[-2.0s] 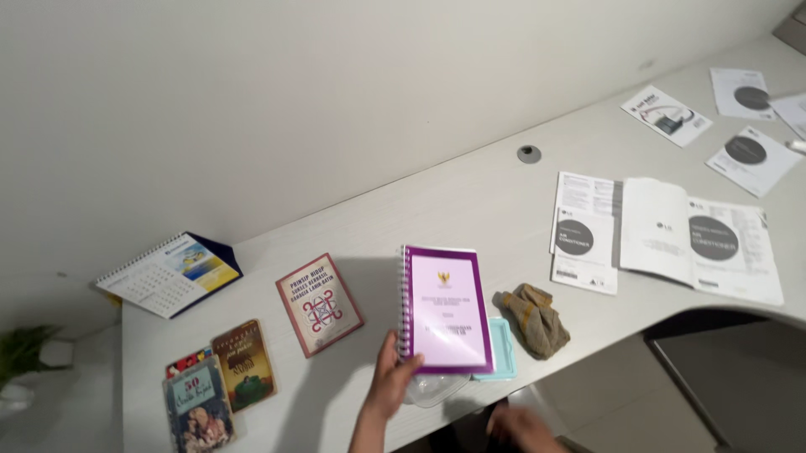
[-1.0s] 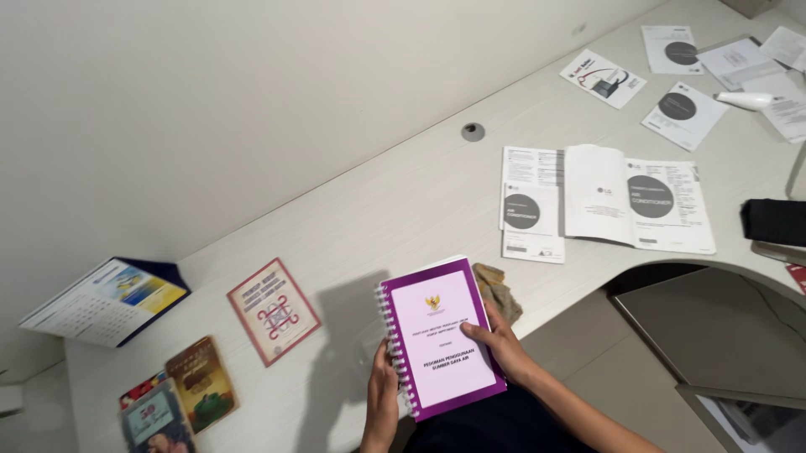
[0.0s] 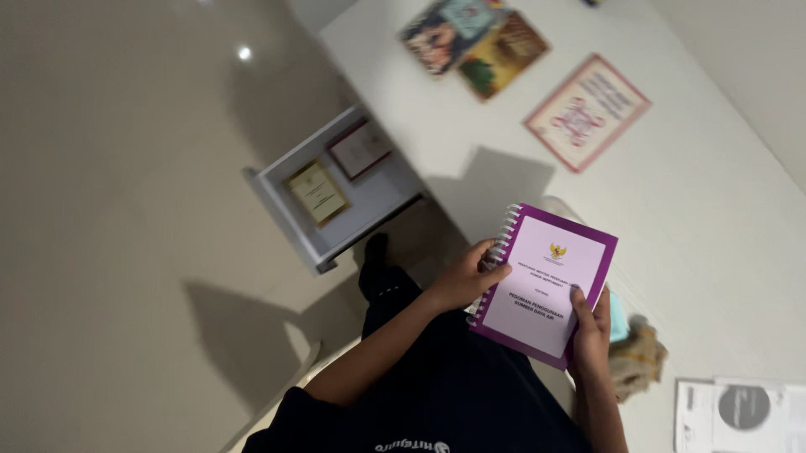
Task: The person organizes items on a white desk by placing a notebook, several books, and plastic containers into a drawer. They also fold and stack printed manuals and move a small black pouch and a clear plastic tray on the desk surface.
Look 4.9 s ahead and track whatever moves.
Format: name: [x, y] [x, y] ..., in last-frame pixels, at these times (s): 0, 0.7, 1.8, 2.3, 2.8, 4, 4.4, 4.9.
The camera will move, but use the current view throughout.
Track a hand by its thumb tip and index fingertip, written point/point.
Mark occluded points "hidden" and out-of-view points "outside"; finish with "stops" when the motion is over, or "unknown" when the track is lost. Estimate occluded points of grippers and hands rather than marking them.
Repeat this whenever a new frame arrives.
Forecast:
purple spiral notebook: [544, 287] [296, 214] [258, 124] [239, 145] [192, 171] [274, 141] [260, 155] [196, 150]
left hand: [507, 269]/[503, 253] [265, 221]/[255, 204] [216, 111]/[218, 105] [186, 136]/[201, 141] [168, 161]/[179, 159] [237, 130]/[225, 88] [220, 138]/[203, 95] [149, 118]/[129, 84]
right hand: [573, 290]/[575, 278] [317, 217]/[329, 201] [297, 107]/[288, 124] [284, 116]/[287, 134] [202, 147]/[213, 146] [290, 139]/[270, 152] [280, 146]/[252, 164] [214, 151]/[183, 173]

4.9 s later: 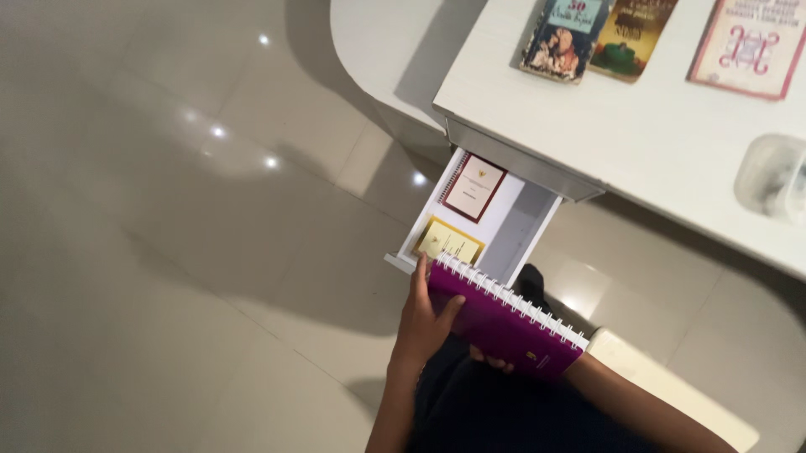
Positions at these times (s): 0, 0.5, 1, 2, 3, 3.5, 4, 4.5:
purple spiral notebook: [504, 317] [490, 307] [548, 292] [478, 262] [470, 211] [462, 208] [390, 136] [390, 136]
left hand: [463, 296]/[424, 253] [455, 266]/[464, 266] [503, 254]/[501, 251] [451, 233]/[443, 232] [447, 247]/[446, 231] [464, 251]/[461, 241] [477, 264]/[473, 247] [487, 279]/[490, 269]
right hand: [504, 303]/[466, 328] [501, 289]/[505, 281] [579, 286]/[595, 262] [503, 250]/[496, 256] [493, 206]/[493, 195] [479, 207]/[484, 192] [469, 214]/[477, 206] [566, 283]/[567, 273]

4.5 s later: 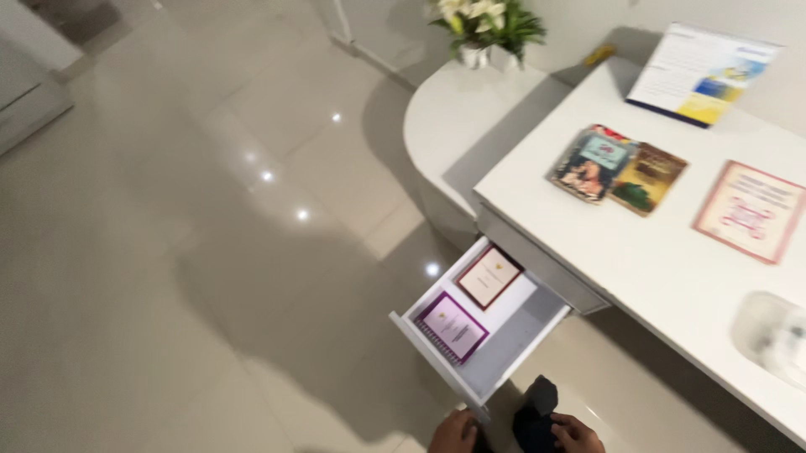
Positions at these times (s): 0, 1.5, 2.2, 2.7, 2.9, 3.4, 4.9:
left hand: [476, 428]/[476, 417] [640, 274]/[637, 266] [802, 305]/[803, 299] outside outside outside outside
right hand: [547, 420]/[546, 410] [772, 434]/[767, 415] outside outside outside outside outside

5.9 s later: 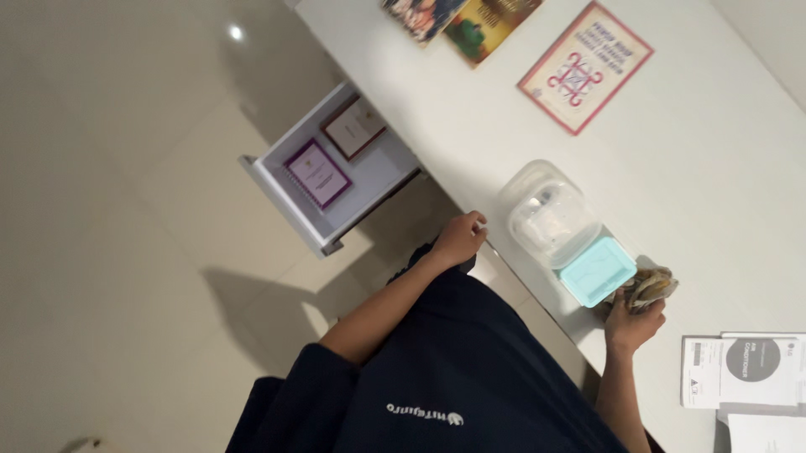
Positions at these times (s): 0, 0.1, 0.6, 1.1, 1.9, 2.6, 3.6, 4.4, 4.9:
pink-bordered Prinsip Hidup book: [586, 68] [586, 68] [586, 68] [583, 28] [544, 80] [465, 179] [262, 140] [333, 130] [363, 146]
crumpled brown cloth: [644, 288] [637, 276] [638, 271] [608, 261] stops
left hand: [485, 229]/[482, 220] [478, 218]/[477, 210] [496, 108]/[491, 94] [522, 57]/[514, 24] [473, 102]/[476, 89] [414, 220]/[414, 207] [246, 159]/[245, 153] [319, 152]/[316, 140] [345, 166]/[340, 156]
right hand: [619, 289]/[654, 289] [615, 282]/[651, 282] [622, 285]/[678, 289] [571, 287]/[600, 310] [529, 199]/[553, 193] [474, 222]/[478, 208] [292, 168]/[300, 162] [323, 114]/[325, 111] [336, 164]/[339, 156]

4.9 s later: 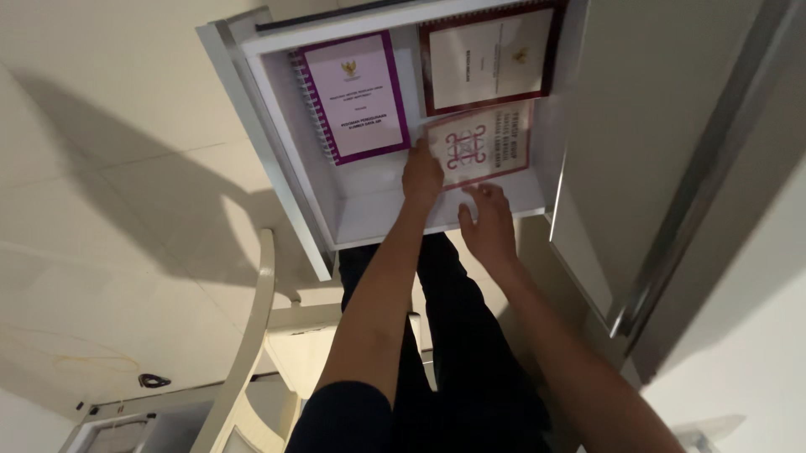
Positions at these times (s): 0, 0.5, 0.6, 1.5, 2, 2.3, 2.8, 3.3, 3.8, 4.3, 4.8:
pink-bordered Prinsip Hidup book: [479, 145] [477, 137] [474, 136] [430, 128] stops
brown and yellow book with green teapot: outside outside outside outside outside outside outside outside outside [772, 230] [631, 393]
dark blue 50 Cerita Bijak book: outside outside outside outside outside outside outside [801, 147] [709, 132] stops
left hand: [432, 163]/[424, 137] [435, 158]/[423, 134] [436, 161]/[420, 132] [445, 248]/[443, 234] [656, 295]/[652, 282] outside outside outside outside [711, 269]/[686, 222] [579, 429]/[577, 357]
right hand: [464, 208]/[468, 188] [468, 166]/[488, 137] [465, 166]/[485, 133] [470, 255]/[475, 230] [646, 365]/[647, 340] [775, 354]/[764, 322] outside outside outside [773, 294]/[771, 267] [646, 431]/[613, 371]

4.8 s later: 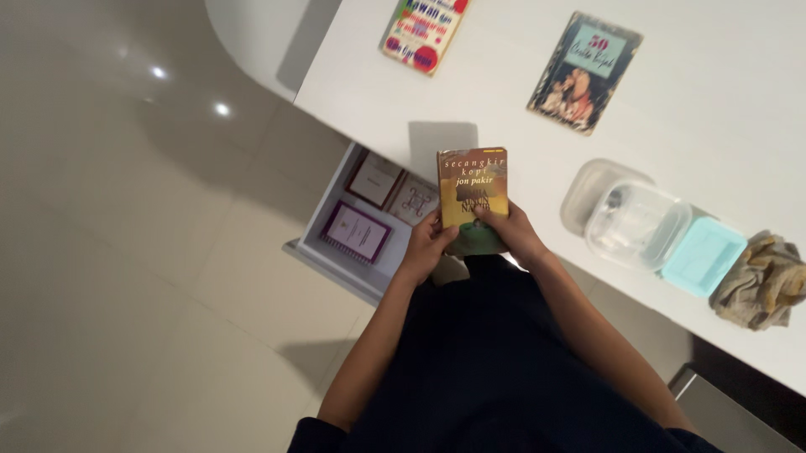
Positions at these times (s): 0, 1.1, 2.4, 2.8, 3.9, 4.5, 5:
brown and yellow book with green teapot: [474, 201] [312, 273] [354, 206] [369, 210] [370, 206] [477, 180] [477, 180]
left hand: [457, 228]/[452, 204] [359, 273]/[365, 264] [386, 230]/[388, 231] [394, 225]/[394, 222] [405, 226]/[399, 222] [395, 244]/[392, 238] [422, 256]/[422, 249]
right hand: [478, 209]/[479, 203] [403, 265]/[398, 267] [414, 227]/[412, 221] [419, 223]/[420, 218] [419, 220]/[420, 221] [408, 233]/[413, 222] [447, 260]/[445, 251]

